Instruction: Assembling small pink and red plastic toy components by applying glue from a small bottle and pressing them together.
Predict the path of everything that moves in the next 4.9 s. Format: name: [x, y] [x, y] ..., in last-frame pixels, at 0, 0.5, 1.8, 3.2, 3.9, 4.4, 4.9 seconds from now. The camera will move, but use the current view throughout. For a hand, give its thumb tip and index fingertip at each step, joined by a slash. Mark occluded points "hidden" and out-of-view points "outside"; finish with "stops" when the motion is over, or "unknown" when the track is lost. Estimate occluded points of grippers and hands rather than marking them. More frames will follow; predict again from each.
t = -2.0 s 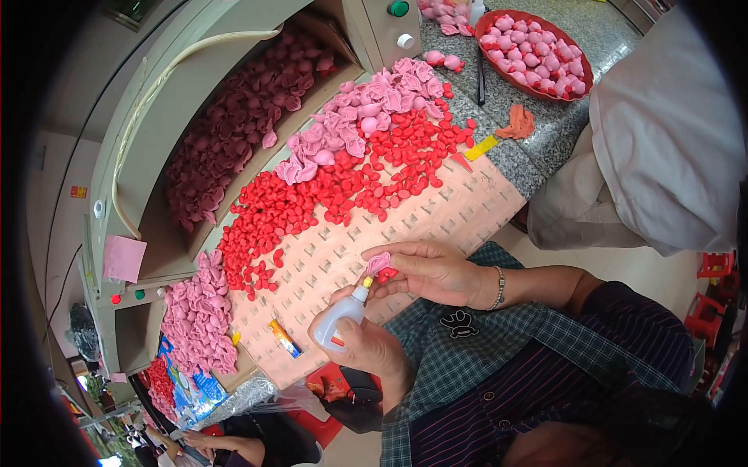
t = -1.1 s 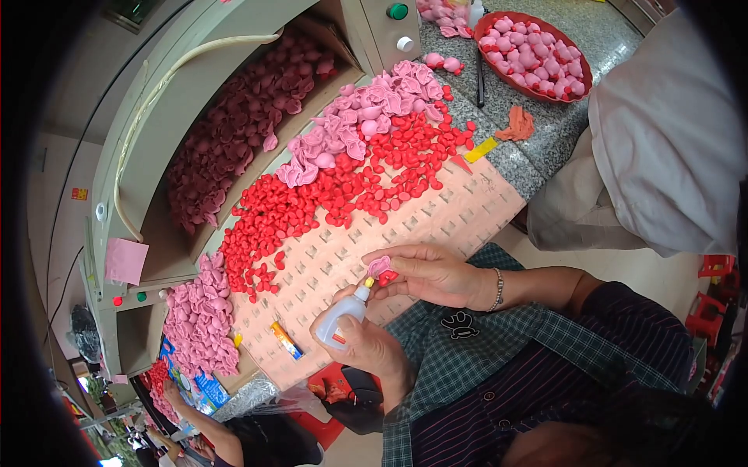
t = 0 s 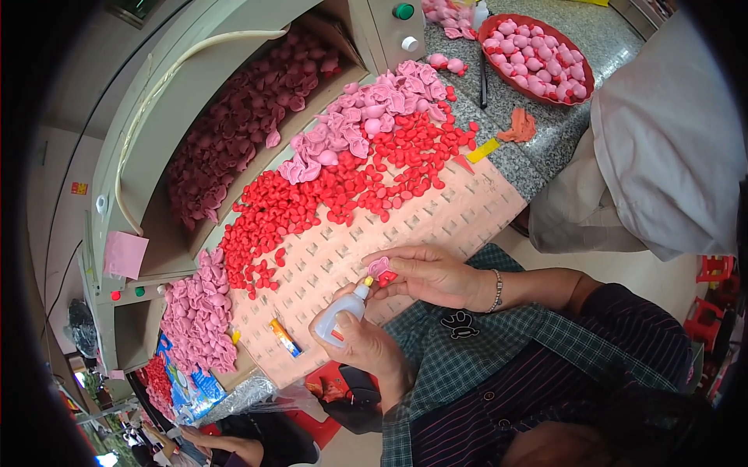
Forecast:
left hand: [338, 313]/[331, 302] [336, 312]/[332, 303] [331, 314]/[318, 305] [327, 314]/[315, 301] [328, 317]/[316, 308] [332, 317]/[320, 307] [339, 316]/[327, 317]

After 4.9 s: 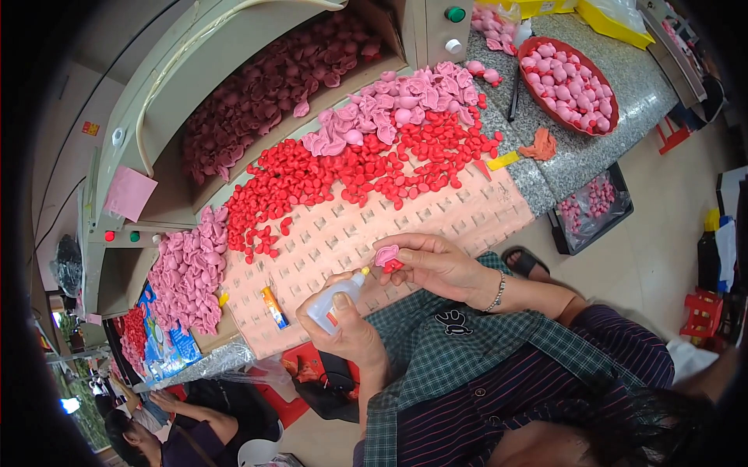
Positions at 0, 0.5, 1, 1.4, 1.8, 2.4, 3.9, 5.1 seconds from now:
small translucent glue bottle with yellow nozzle: [332, 304] [335, 302] [339, 302] [342, 302] [343, 304] [342, 305] [342, 300] [348, 300]
small pink and red toy piece: [388, 258] [387, 258] [388, 253] [390, 251] [390, 248] [390, 247] [390, 239] [391, 239]
left hand: [338, 293]/[325, 292] [343, 290]/[328, 289] [348, 291]/[330, 291] [352, 292]/[334, 292] [354, 293]/[335, 291] [353, 293]/[334, 293] [347, 295]/[332, 288] [353, 291]/[337, 287]
right hand: [404, 253]/[377, 246] [402, 252]/[376, 248] [404, 247]/[378, 241] [406, 246]/[379, 239] [407, 244]/[380, 236] [406, 241]/[380, 235] [409, 238]/[381, 226] [410, 236]/[383, 225]

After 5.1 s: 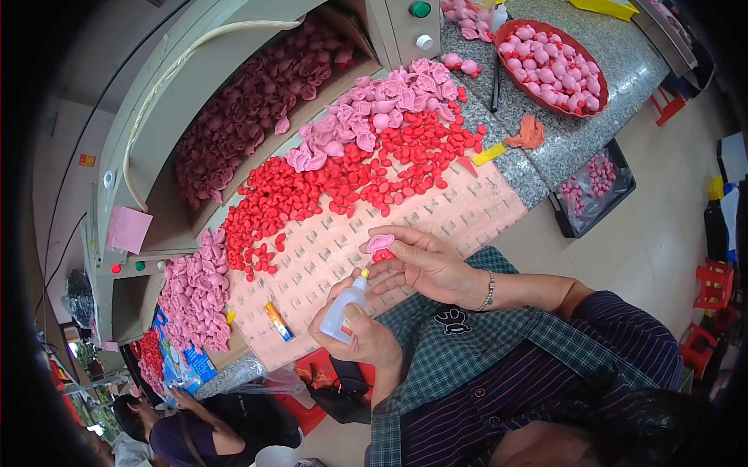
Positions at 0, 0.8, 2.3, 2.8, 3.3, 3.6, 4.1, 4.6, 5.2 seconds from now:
small translucent glue bottle with yellow nozzle: [342, 312] [345, 312] [349, 313] [351, 318] [346, 317] [342, 315] [342, 316] [331, 300] [313, 298]
small pink and red toy piece: [381, 246] [380, 246] [383, 249] [382, 250] [381, 250] [381, 249] [381, 249] [376, 255] [357, 259]
left hand: [346, 303]/[331, 300] [350, 301]/[335, 300] [353, 300]/[338, 301] [356, 305]/[340, 306] [352, 304]/[337, 304] [344, 305]/[332, 304] [343, 305]/[332, 303] [311, 304]/[327, 282] [305, 311]/[308, 284]
right hand: [399, 242]/[371, 233] [399, 243]/[373, 232] [399, 245]/[375, 233] [401, 244]/[372, 230] [398, 245]/[372, 231] [400, 243]/[372, 230] [399, 243]/[372, 229] [396, 249]/[367, 233] [359, 255]/[349, 253]

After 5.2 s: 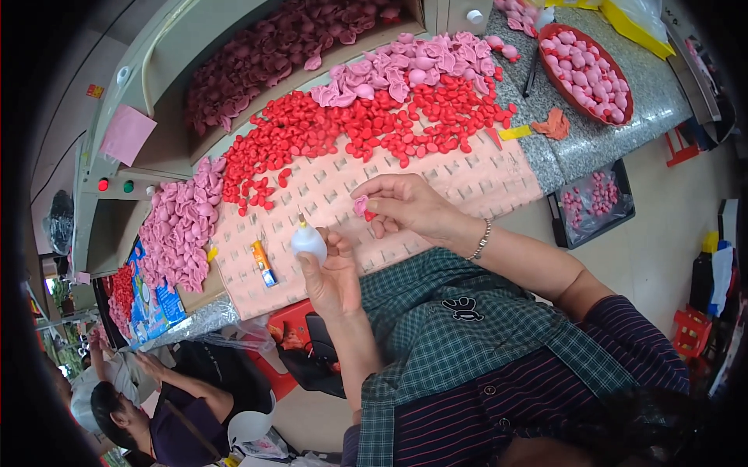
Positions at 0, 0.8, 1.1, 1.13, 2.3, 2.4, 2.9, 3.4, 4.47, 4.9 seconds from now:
small translucent glue bottle with yellow nozzle: [309, 244] [397, 266] [450, 246] [457, 247] [419, 278] [417, 282] [414, 270] [394, 269] [380, 269] [378, 266]
small orange cloth: [553, 125] [549, 119] [542, 125] [538, 134] [454, 186] [436, 222] [425, 253] [484, 158] [430, 219] [378, 263]
left hand: [298, 255]/[305, 229] [415, 265]/[396, 239] [446, 223]/[451, 211] [452, 221]/[458, 213] [419, 254]/[427, 260] [411, 252]/[424, 256] [413, 249]/[422, 253] [398, 255]/[404, 252] [382, 258]/[387, 249] [382, 254]/[385, 246]
right hand: [367, 205]/[356, 202] [538, 132]/[536, 120] [537, 128]/[536, 121] [532, 132]/[529, 127] [469, 176]/[466, 178] [447, 207]/[440, 213] [426, 245]/[422, 243] [501, 146]/[490, 143] [443, 205]/[433, 207] [391, 260]/[382, 257]

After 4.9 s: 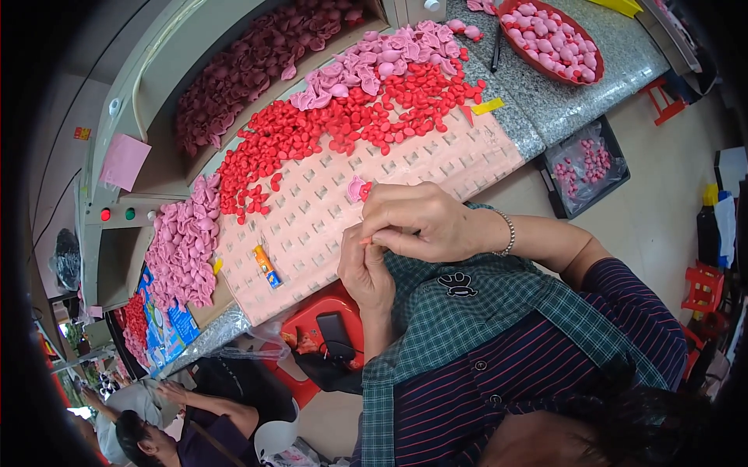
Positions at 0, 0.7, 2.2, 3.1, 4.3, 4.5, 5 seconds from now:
small translucent glue bottle with yellow nozzle: [372, 248] [370, 245] [339, 244] [322, 246] [328, 256] stops
small pink and red toy piece: [359, 189] [359, 189] [368, 203] stops
small orange cloth: [369, 242] hidden [515, 89] stops
left hand: [373, 235]/[377, 228] [372, 252]/[361, 231] [352, 237]/[332, 227] [308, 249]/[316, 230] unknown
right hand: [381, 237]/[371, 235] [513, 89]/[505, 81] [378, 221]/[354, 193] [382, 210]/[359, 185] [383, 215]/[354, 189] stops

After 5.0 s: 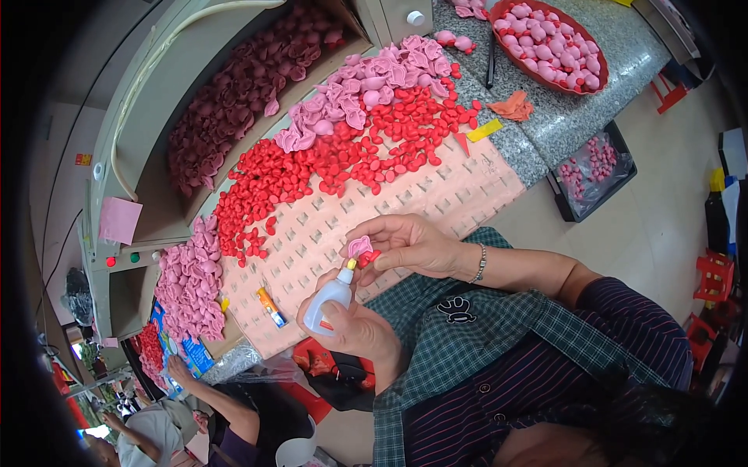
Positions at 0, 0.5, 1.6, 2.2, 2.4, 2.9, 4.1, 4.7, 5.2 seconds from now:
small translucent glue bottle with yellow nozzle: [328, 306] hidden [328, 305] [328, 305] [326, 305] [324, 281] [480, 190] hidden hidden
small pink and red toy piece: [361, 250] [362, 251] [360, 253] [360, 254] [360, 252] [364, 235] [399, 216] stops
small orange cloth: [512, 106] [512, 106] [512, 106] [512, 106] [512, 106] [512, 106] [509, 101] [502, 136] [499, 141]
right hand: [377, 261]/[349, 238] [375, 263]/[347, 237] [374, 263]/[347, 238] [374, 264]/[347, 239] [373, 264]/[346, 239] [371, 251]/[353, 229] [517, 121]/[514, 114] [517, 154]/[510, 154] [519, 162]/[523, 159]

